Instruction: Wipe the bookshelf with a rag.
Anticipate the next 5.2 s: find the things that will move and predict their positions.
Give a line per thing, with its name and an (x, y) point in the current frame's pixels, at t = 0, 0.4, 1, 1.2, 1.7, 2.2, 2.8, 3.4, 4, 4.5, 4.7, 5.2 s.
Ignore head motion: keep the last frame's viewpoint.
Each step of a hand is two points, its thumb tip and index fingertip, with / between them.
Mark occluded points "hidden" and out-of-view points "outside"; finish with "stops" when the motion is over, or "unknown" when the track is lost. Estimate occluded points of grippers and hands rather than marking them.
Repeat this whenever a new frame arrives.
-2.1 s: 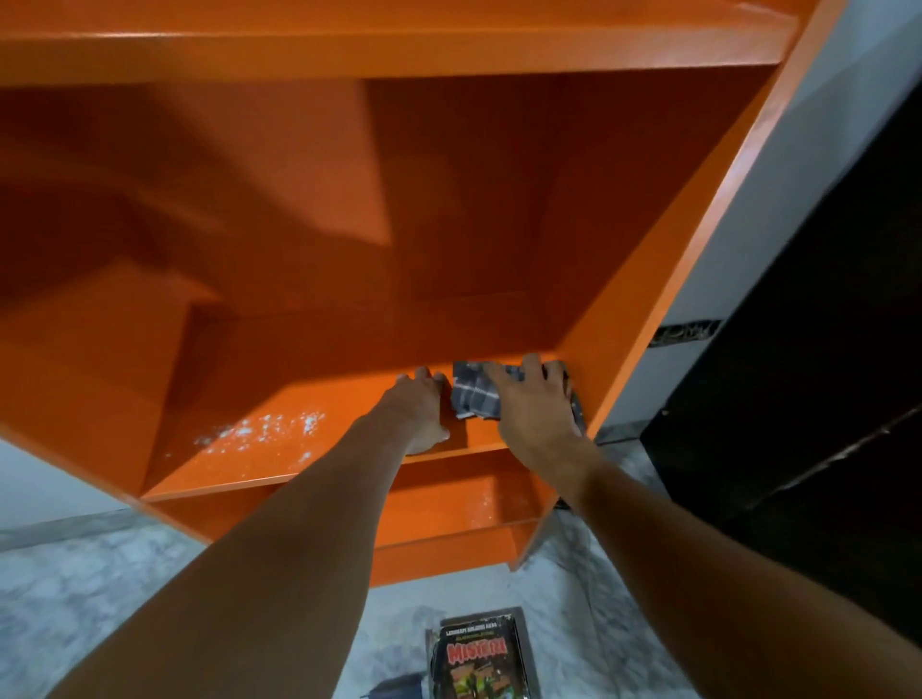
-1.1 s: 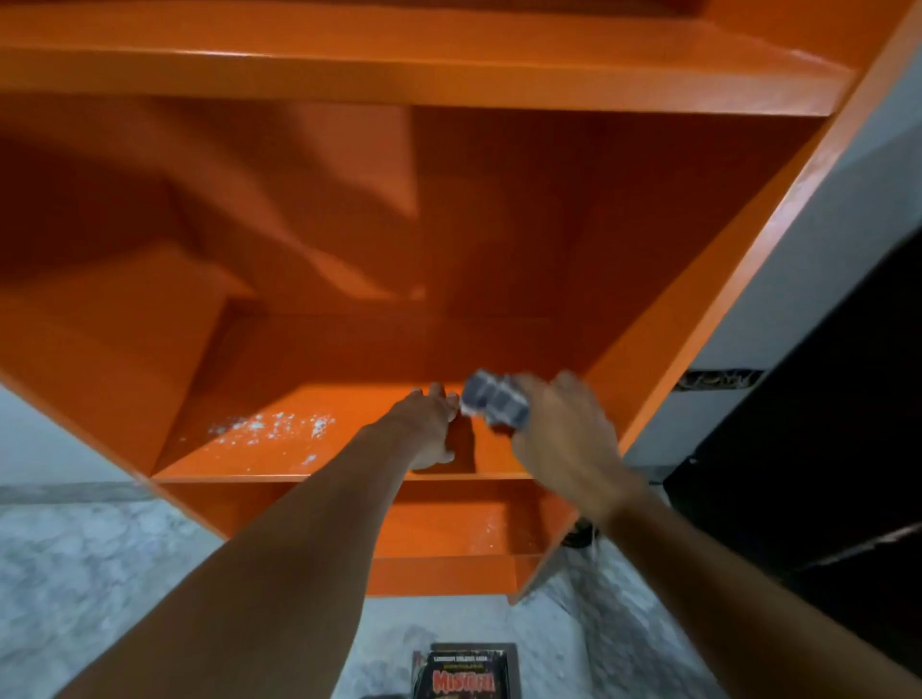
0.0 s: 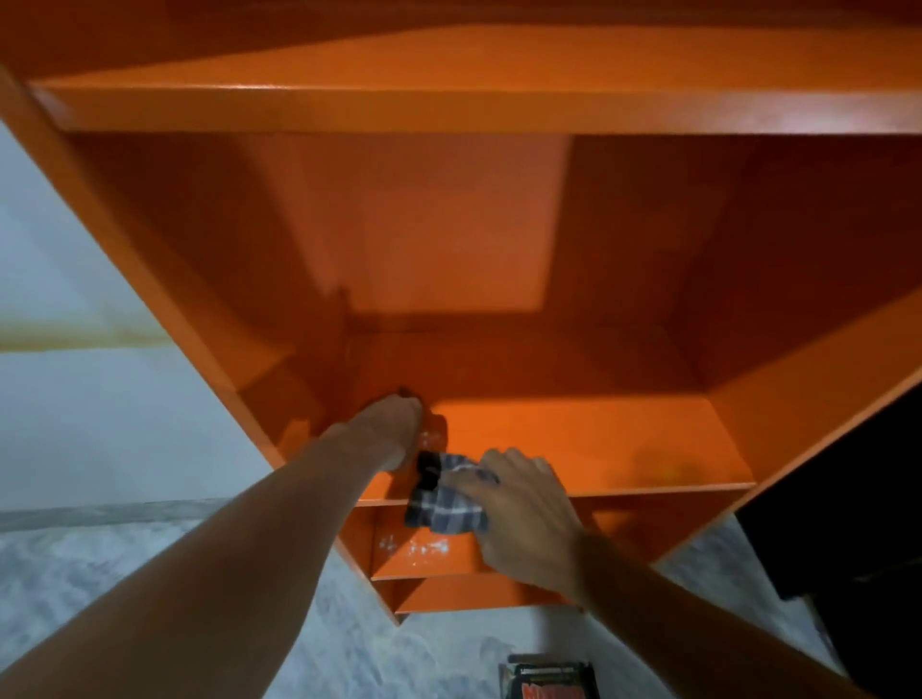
gray plaid rag: (447, 494) (492, 361) (428, 404) (394, 464) (375, 475) (361, 514) (376, 404) (388, 460) (412, 481) (680, 466) (719, 467) (759, 571)
left hand: (395, 435)/(405, 429) (407, 422)/(424, 399) (342, 427)/(347, 410) (319, 456)/(329, 413) (319, 463)/(330, 422) (326, 464)/(337, 420) (319, 462)/(332, 428) (333, 454)/(343, 434) (340, 531)/(355, 483) (542, 495)/(577, 437) (592, 494)/(662, 441) (602, 492)/(681, 440)
right hand: (486, 532)/(443, 487) (495, 391)/(495, 353) (450, 429)/(430, 395) (432, 472)/(396, 439) (416, 483)/(384, 459) (412, 524)/(377, 497) (398, 427)/(387, 404) (394, 520)/(398, 461) (428, 535)/(424, 477) (702, 533)/(709, 484) (726, 499)/(737, 458) (763, 533)/(773, 521)

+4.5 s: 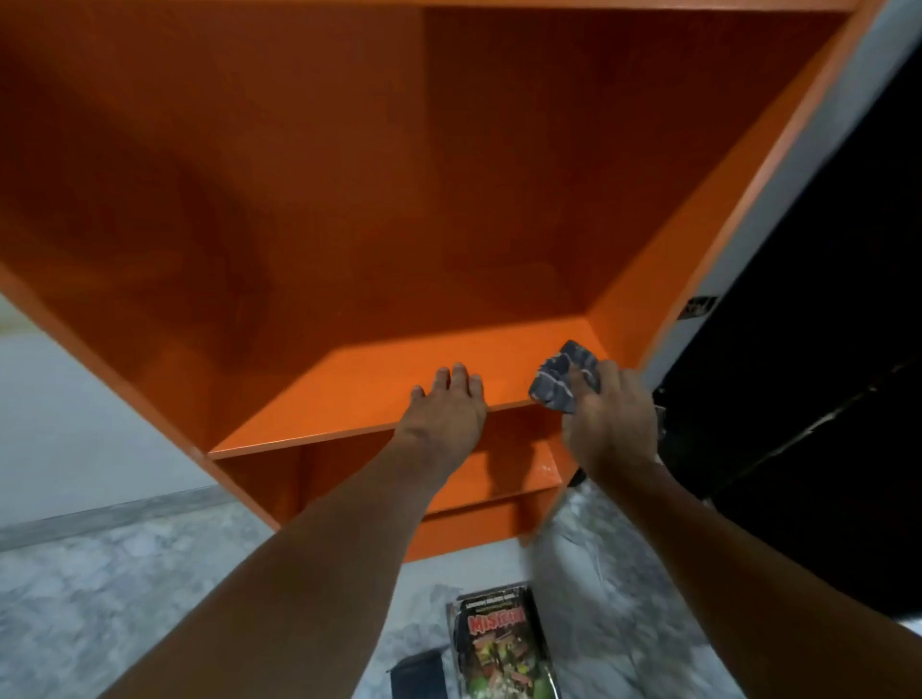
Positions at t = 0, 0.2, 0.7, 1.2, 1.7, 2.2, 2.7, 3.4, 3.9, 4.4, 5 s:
gray plaid rag: (563, 378) (594, 373) (623, 450) (622, 482) (601, 456) (552, 469) (528, 497) (531, 492) (502, 435) (508, 476) (510, 479)
left hand: (441, 419)/(471, 364) (487, 412)/(547, 358) (496, 409)/(563, 355) (491, 401)/(562, 356) (549, 385)/(550, 373) (533, 423)/(517, 419) (509, 475)/(510, 459) (510, 470)/(513, 470) (485, 463)/(480, 442) (480, 467)/(468, 454) (477, 465)/(467, 451)
right hand: (584, 432)/(587, 390) (600, 398)/(609, 364) (623, 418)/(635, 409) (623, 437)/(629, 449) (600, 431)/(590, 423) (560, 420)/(550, 422) (519, 494)/(510, 475) (516, 506)/(515, 482) (523, 436)/(518, 433) (534, 478)/(517, 475) (533, 481)/(517, 469)

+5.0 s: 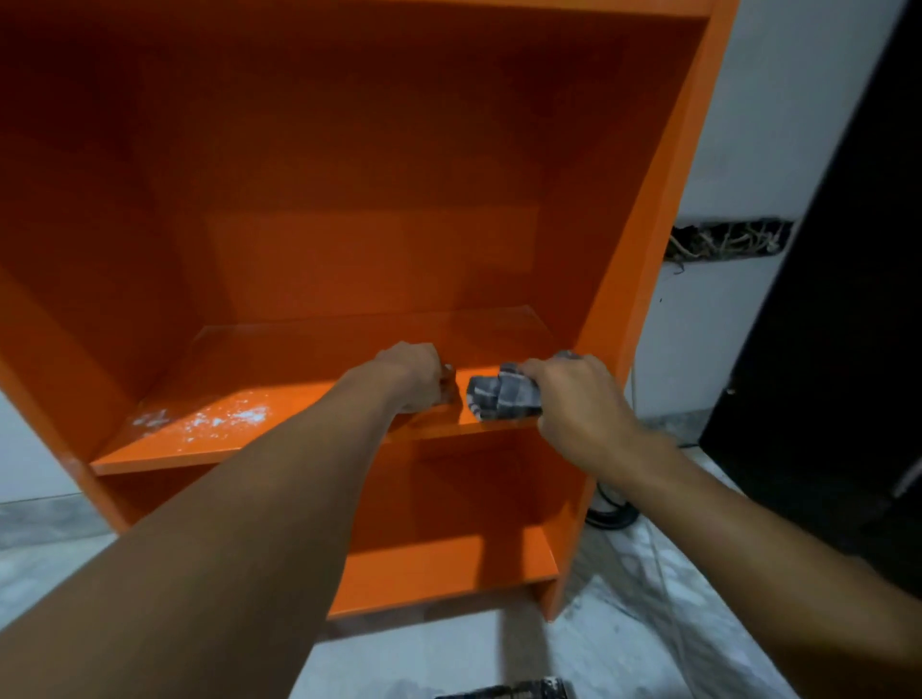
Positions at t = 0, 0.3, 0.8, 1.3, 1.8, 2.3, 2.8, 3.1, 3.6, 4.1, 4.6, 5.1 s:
gray plaid rag: (506, 395) (477, 332) (518, 407) (400, 402) (409, 397) (453, 307) (291, 426) (382, 344) (260, 359) (193, 366) (146, 422) (95, 492)
left hand: (451, 388)/(437, 379) (439, 386)/(436, 391) (439, 392)/(420, 375) (345, 391)/(365, 380) (332, 399)/(335, 397) (285, 409)/(294, 381) (274, 409)/(267, 407) (169, 403)/(170, 392) (51, 432)/(110, 356) (59, 429)/(109, 357) (54, 409)/(91, 353) (54, 408)/(85, 354)
right hand: (547, 394)/(517, 377) (516, 349)/(498, 338) (566, 421)/(534, 412) (385, 418)/(402, 397) (419, 378)/(450, 361) (447, 309)/(462, 283) (279, 425)/(309, 420) (350, 363)/(398, 367) (254, 368)/(285, 381) (180, 393)/(209, 386) (138, 445)/(137, 421) (105, 509)/(102, 489)

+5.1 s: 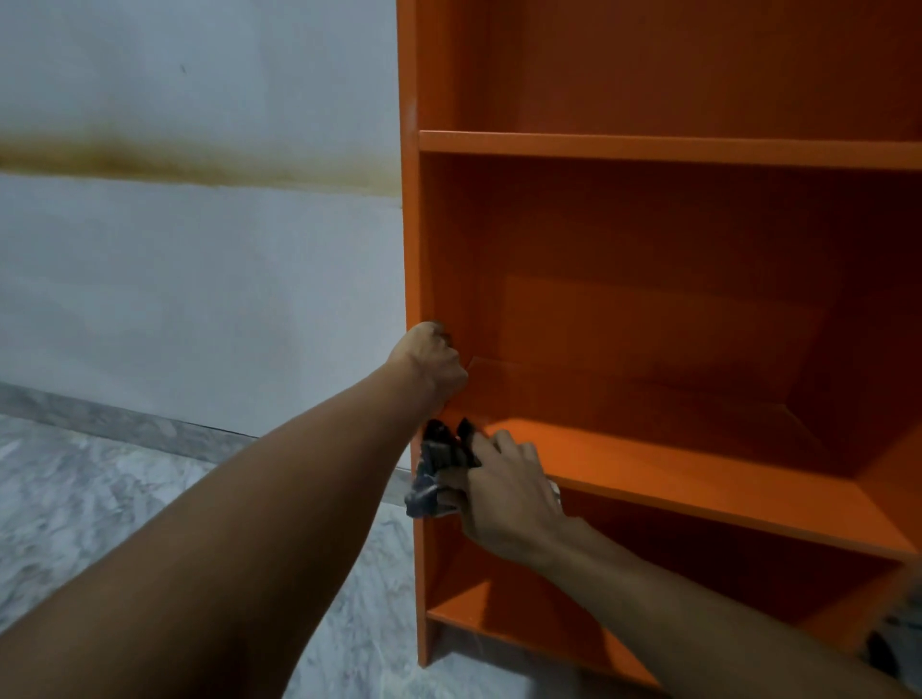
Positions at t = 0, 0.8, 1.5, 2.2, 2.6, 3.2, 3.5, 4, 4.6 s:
gray plaid rag: (439, 470) (588, 464) (855, 523) outside outside (783, 632) (699, 647) (713, 638) (674, 620)
left hand: (424, 402)/(440, 368) (514, 461)/(534, 421) (739, 505)/(774, 471) (768, 522)/(794, 484) (852, 581)/(849, 551) (751, 562)/(723, 559) (669, 602)/(667, 604) (676, 620)/(664, 609) (633, 580)/(629, 570)
right hand: (447, 485)/(439, 468) (587, 525)/(604, 471) (877, 554)/(885, 502) (878, 613)/(901, 625) (890, 579)/(894, 590) (785, 627)/(769, 610) (686, 628)/(698, 624) (707, 658)/(709, 633) (675, 629)/(665, 589)

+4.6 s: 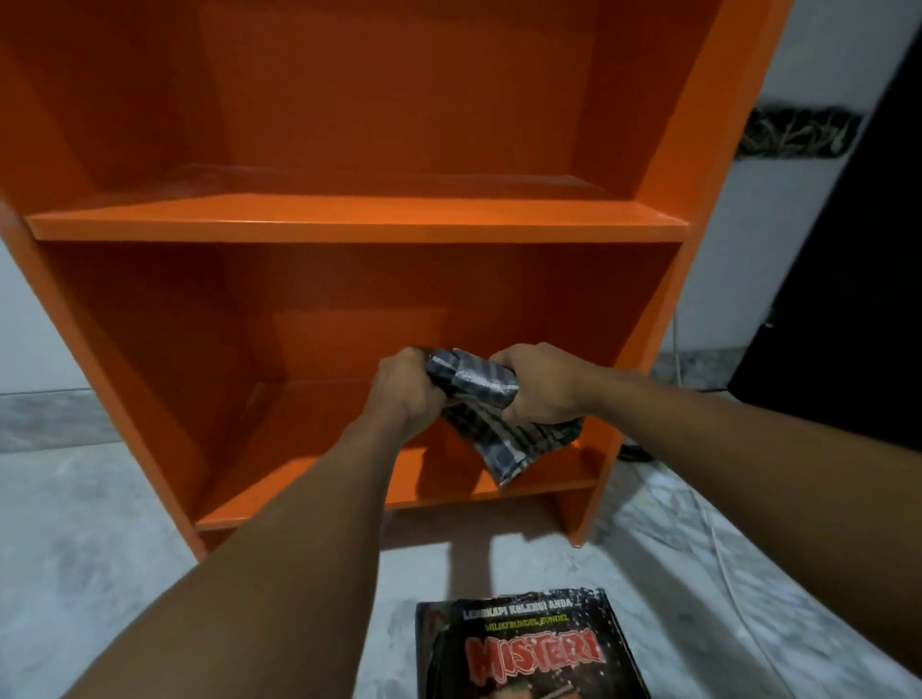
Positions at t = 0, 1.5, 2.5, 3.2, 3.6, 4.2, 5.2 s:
gray plaid rag: (493, 411) (505, 410) (527, 412) (400, 435) (367, 452) (324, 417) (234, 492)
left hand: (446, 387)/(442, 379) (419, 472)/(426, 442) (360, 492)/(356, 454) (341, 485)/(350, 456) (308, 489)/(327, 446) (187, 474)/(203, 431) (196, 469)/(203, 431)
right hand: (493, 415)/(480, 383) (519, 434)/(513, 418) (519, 431)/(536, 433) (404, 460)/(403, 436) (383, 474)/(385, 464) (313, 440)/(336, 431) (210, 527)/(236, 488)

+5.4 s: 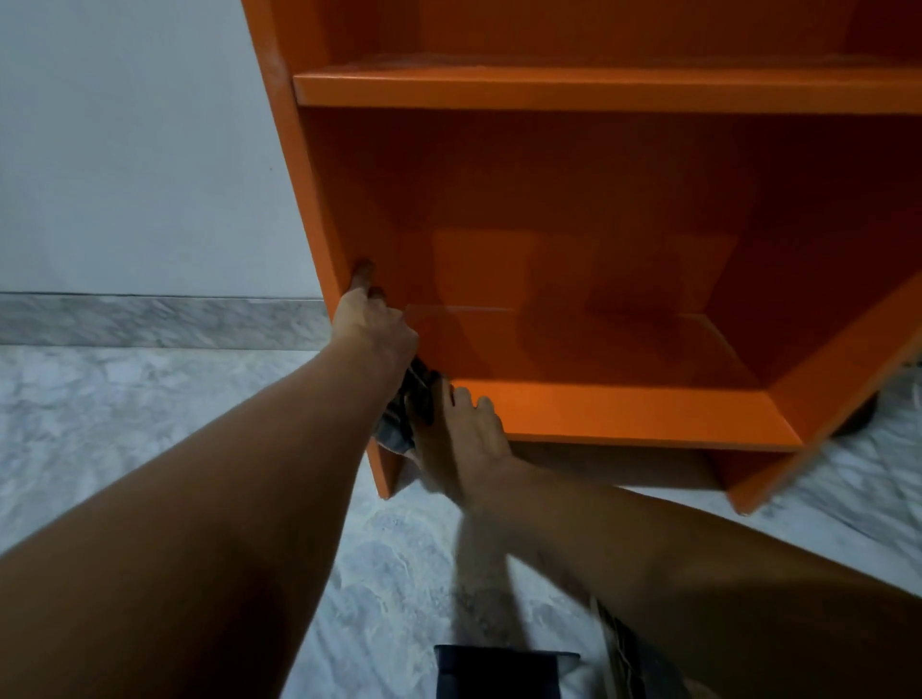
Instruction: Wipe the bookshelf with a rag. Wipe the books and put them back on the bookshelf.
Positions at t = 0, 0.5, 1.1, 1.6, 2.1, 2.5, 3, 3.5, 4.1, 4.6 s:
gray plaid rag: (409, 406) (668, 417) (772, 439) (836, 469) (831, 460) (869, 543) (868, 678) (865, 634) (730, 619) (862, 627)
Misteri magazine: (641, 667) (641, 667) (641, 667) (641, 667) (641, 667) (641, 667) (641, 667) (641, 667) outside outside
left hand: (386, 376)/(391, 342) (523, 442)/(533, 389) (624, 437)/(640, 389) (785, 463)/(788, 362) (773, 389)/(790, 397) (853, 504)/(834, 460) (830, 617)/(816, 610) (723, 599)/(690, 553) (671, 605)/(639, 602) (676, 566)/(689, 544)
right hand: (419, 438)/(420, 392) (683, 453)/(678, 402) (776, 463)/(778, 469) (809, 453)/(823, 432) (843, 495)/(859, 469) (899, 577)/(917, 556) outside (854, 623)/(861, 591) (760, 669)/(755, 628) (856, 648)/(810, 548)

